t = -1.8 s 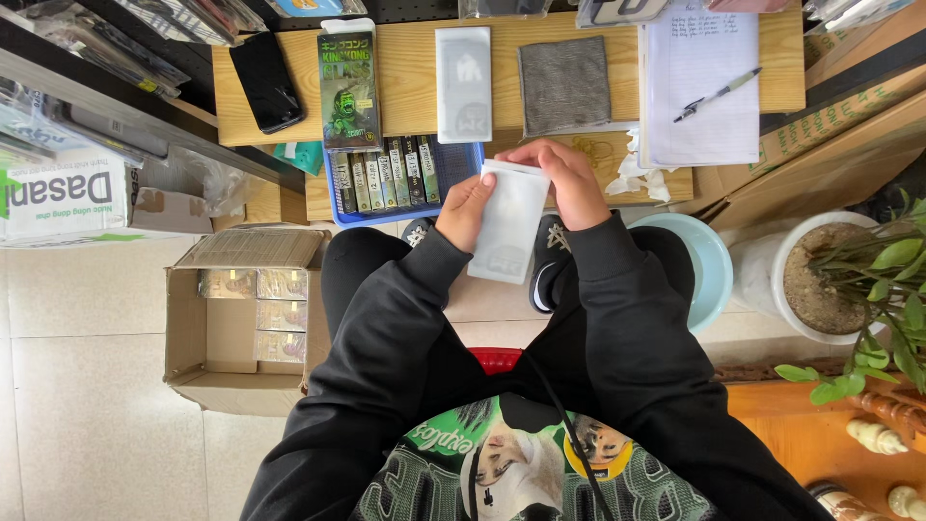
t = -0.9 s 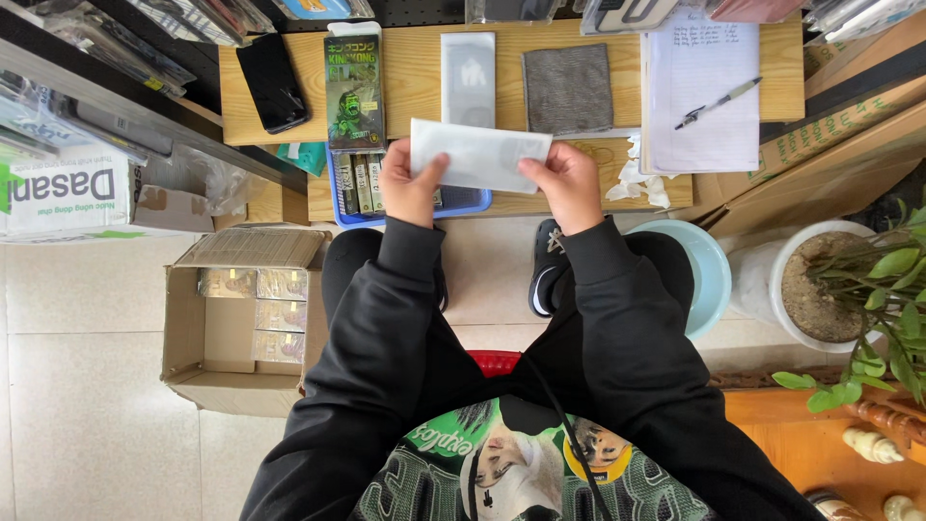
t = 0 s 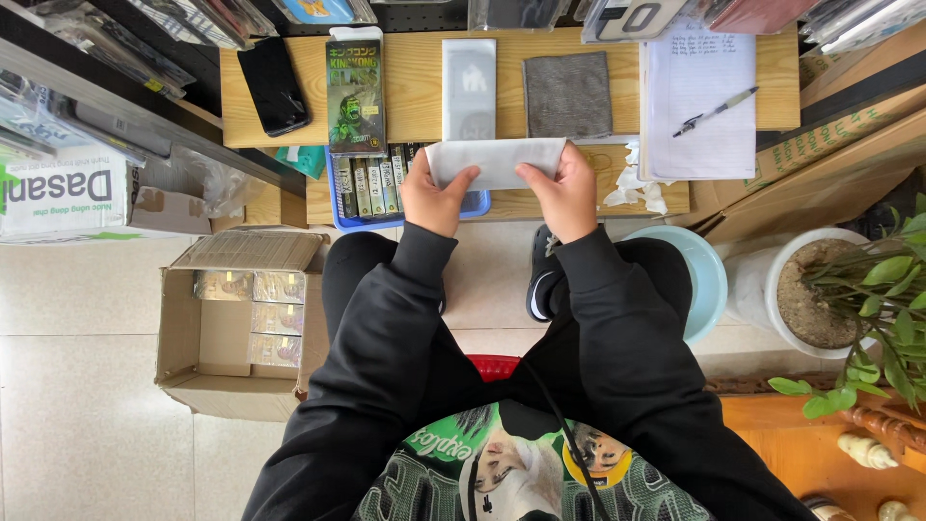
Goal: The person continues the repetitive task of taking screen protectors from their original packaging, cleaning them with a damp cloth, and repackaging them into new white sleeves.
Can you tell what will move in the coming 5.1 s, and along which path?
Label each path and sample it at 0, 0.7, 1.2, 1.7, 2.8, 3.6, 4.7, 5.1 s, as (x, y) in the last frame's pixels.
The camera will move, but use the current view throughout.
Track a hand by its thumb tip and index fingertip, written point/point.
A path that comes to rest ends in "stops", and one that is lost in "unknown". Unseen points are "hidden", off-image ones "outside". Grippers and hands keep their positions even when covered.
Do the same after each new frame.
white sleeve with screen protector inside: (495, 162) (478, 157) (494, 163) (496, 166) (485, 160) (353, 89) stops
left hand: (477, 167)/(449, 156) (448, 155)/(429, 129) (484, 176)/(458, 155) (487, 178)/(452, 162) (454, 157)/(439, 148) (339, 120)/(328, 106) (387, 134)/(349, 110) (386, 137)/(349, 106)
right hand: (517, 166)/(536, 155) (498, 186)/(554, 113) (508, 165)/(527, 161) (496, 173)/(527, 174) (521, 162)/(520, 166) (493, 189)/(491, 176) (487, 198)/(486, 186) (484, 202)/(481, 189)

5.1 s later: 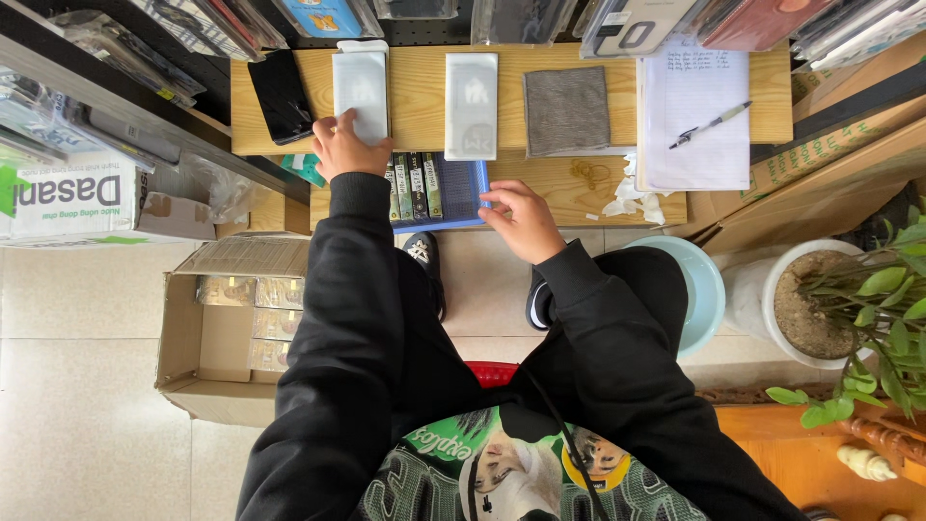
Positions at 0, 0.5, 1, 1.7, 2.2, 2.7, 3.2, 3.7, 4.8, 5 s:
white translucent sleeve: (470, 107) (470, 107) (446, 105) (459, 180) (468, 195) (473, 202) (517, 241) (527, 261) (523, 259) (518, 257)
black screen protector with gorilla logo: hidden hidden hidden hidden hidden (480, 183) (525, 223) (556, 202) (606, 178) (608, 179)
left hand: (388, 146)/(354, 116) (484, 153)/(444, 139) (445, 148)/(433, 154) (450, 172)/(477, 155) (457, 172)/(507, 180) (461, 175)/(500, 186) (508, 215)/(540, 231) (523, 248)/(557, 252) (526, 233)/(556, 248) (522, 234)/(550, 248)
right hand: (483, 210)/(481, 198) (481, 212)/(480, 201) (489, 205)/(489, 194) (475, 215)/(472, 221) (468, 228)/(475, 248) (471, 232)/(477, 227) (551, 179)/(541, 178) (591, 154)/(562, 143) (692, 138)/(642, 119) (698, 141)/(646, 120)

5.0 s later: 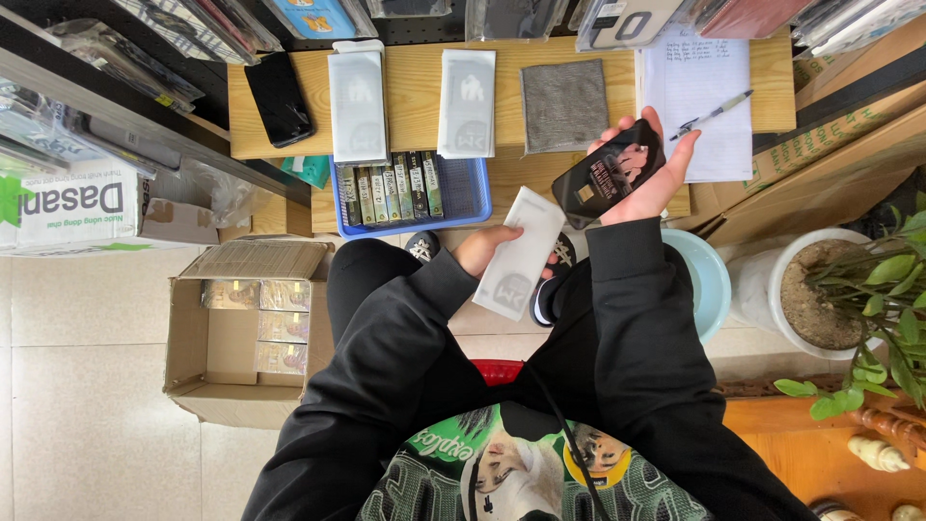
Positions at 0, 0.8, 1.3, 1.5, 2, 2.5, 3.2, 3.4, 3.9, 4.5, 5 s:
white translucent sleeve: (518, 253) (488, 232) (464, 217) (454, 207) (424, 194) (472, 222) (432, 197) (448, 206) (472, 222) (469, 219) (460, 214)
black screen protector with gorilla logo: (608, 172) (508, 220) (484, 205) (468, 195) (445, 177) (492, 217) (451, 182) (466, 194) (493, 221) (489, 213) (483, 205)
left hand: (523, 230)/(551, 244) (481, 181)/(544, 214) (452, 178)/(487, 174) (436, 163)/(483, 156) (401, 153)/(464, 142) (468, 187)/(507, 192) (414, 152)/(475, 150) (425, 154)/(486, 157) (479, 185)/(518, 212) (472, 186)/(512, 183) (458, 168)/(489, 170)
right hand: (698, 131)/(645, 111) (565, 160)/(527, 135) (502, 216)/(482, 162) (477, 244)/(450, 194) (450, 281)/(421, 241) (516, 211)/(492, 159) (452, 285)/(424, 241) (463, 263)/(434, 220) (507, 213)/(487, 162) (504, 199)/(501, 143) (507, 198)/(512, 138)

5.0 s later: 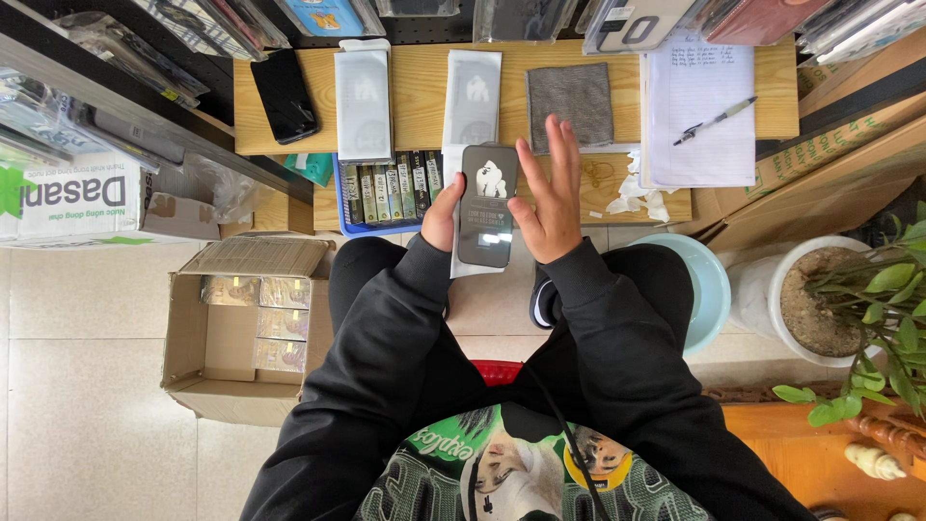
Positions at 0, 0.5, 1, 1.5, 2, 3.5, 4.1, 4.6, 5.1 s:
white translucent sleeve: (463, 214) (434, 192) (416, 181) (416, 183) (434, 190) (470, 206) (463, 200) (461, 199) (488, 207)
black screen protector with gorilla logo: (486, 205) (447, 178) (423, 164) (423, 164) (441, 170) (489, 196) (483, 189) (483, 188) (503, 214)
left hand: (462, 168)/(492, 170) (418, 153)/(472, 150) (389, 149)/(432, 127) (383, 147)/(432, 126) (395, 145)/(448, 129) (484, 194)/(473, 135) (491, 191)/(472, 142) (476, 178)/(464, 140) (514, 237)/(488, 145)
right hand: (511, 199)/(517, 139) (484, 239)/(470, 182) (478, 257)/(459, 204) (478, 257)/(458, 207) (472, 272)/(449, 225) (505, 230)/(479, 189) (520, 222)/(494, 178) (507, 239)/(473, 203) (531, 216)/(506, 167)

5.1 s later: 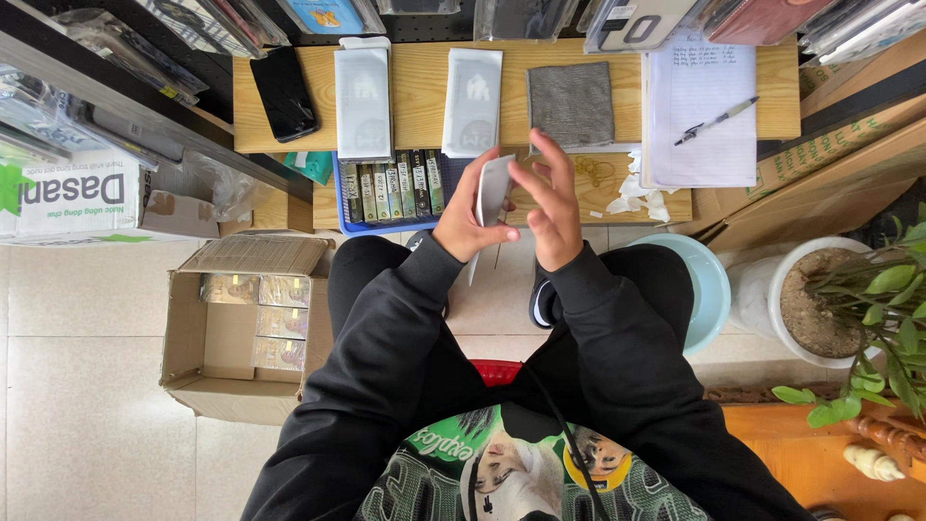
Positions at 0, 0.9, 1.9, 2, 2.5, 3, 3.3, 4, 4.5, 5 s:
white translucent sleeve: (489, 207) (464, 190) (468, 195) stops
black screen protector with gorilla logo: (503, 214) (533, 197) stops
left hand: (515, 238)/(489, 145) (493, 191)/(466, 142) (500, 188)/(482, 168) (499, 187)/(482, 167) (500, 185)/(482, 166) (502, 184)/(485, 163) (503, 185)/(484, 164) (501, 184)/(484, 165) (499, 182)/(485, 166) (494, 188)/(483, 169)
right hand: (532, 217)/(507, 167) (571, 171)/(518, 149) (576, 164)/(513, 181) (576, 164)/(509, 177) (576, 159)/(499, 175) (569, 166)/(499, 181) (567, 169)/(497, 181) (564, 164)/(497, 177) (570, 156)/(498, 176) (572, 162)/(501, 180)

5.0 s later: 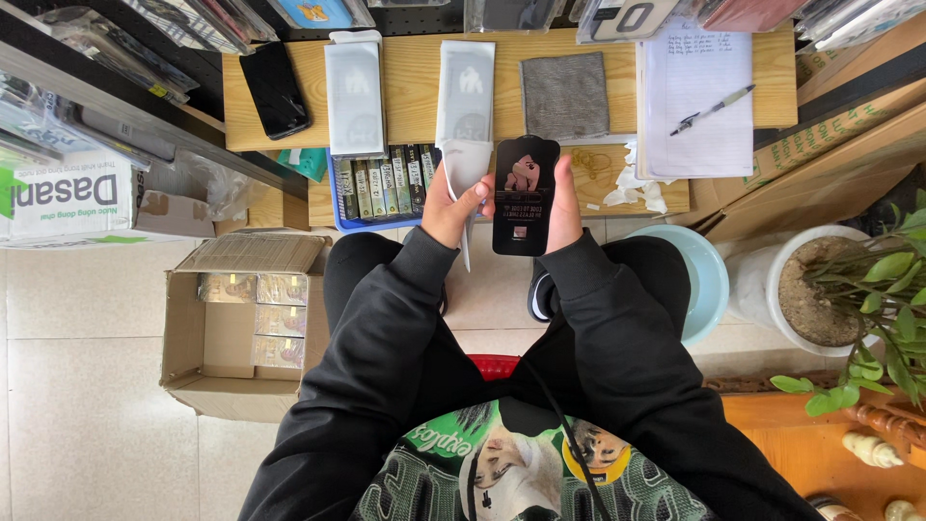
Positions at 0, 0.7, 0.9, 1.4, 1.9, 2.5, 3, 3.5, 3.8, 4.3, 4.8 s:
white translucent sleeve: (464, 190) (466, 192) (466, 193) (467, 193) (471, 193) (484, 198) (487, 180) (488, 189) stops
black screen protector with gorilla logo: (524, 195) (524, 195) (530, 197) (530, 182) (533, 171) (564, 156) (556, 194) (534, 200) (528, 205) stops
left hand: (487, 182)/(477, 163) (494, 188)/(482, 159) (484, 182)/(480, 156) (486, 181)/(480, 153) (480, 182)/(479, 157) (473, 179)/(479, 199) (474, 181)/(484, 170) (477, 188)/(487, 179) (480, 190)/(489, 179) (482, 192)/(491, 184) (484, 198)/(493, 191)
right hand: (566, 155)/(494, 174) (573, 149)/(498, 167) (569, 144)/(503, 171) (576, 142)/(517, 130) (572, 138)/(527, 138) (623, 124)/(600, 108) (606, 160)/(569, 122) (569, 167)/(548, 129) (556, 177)/(540, 135) stops

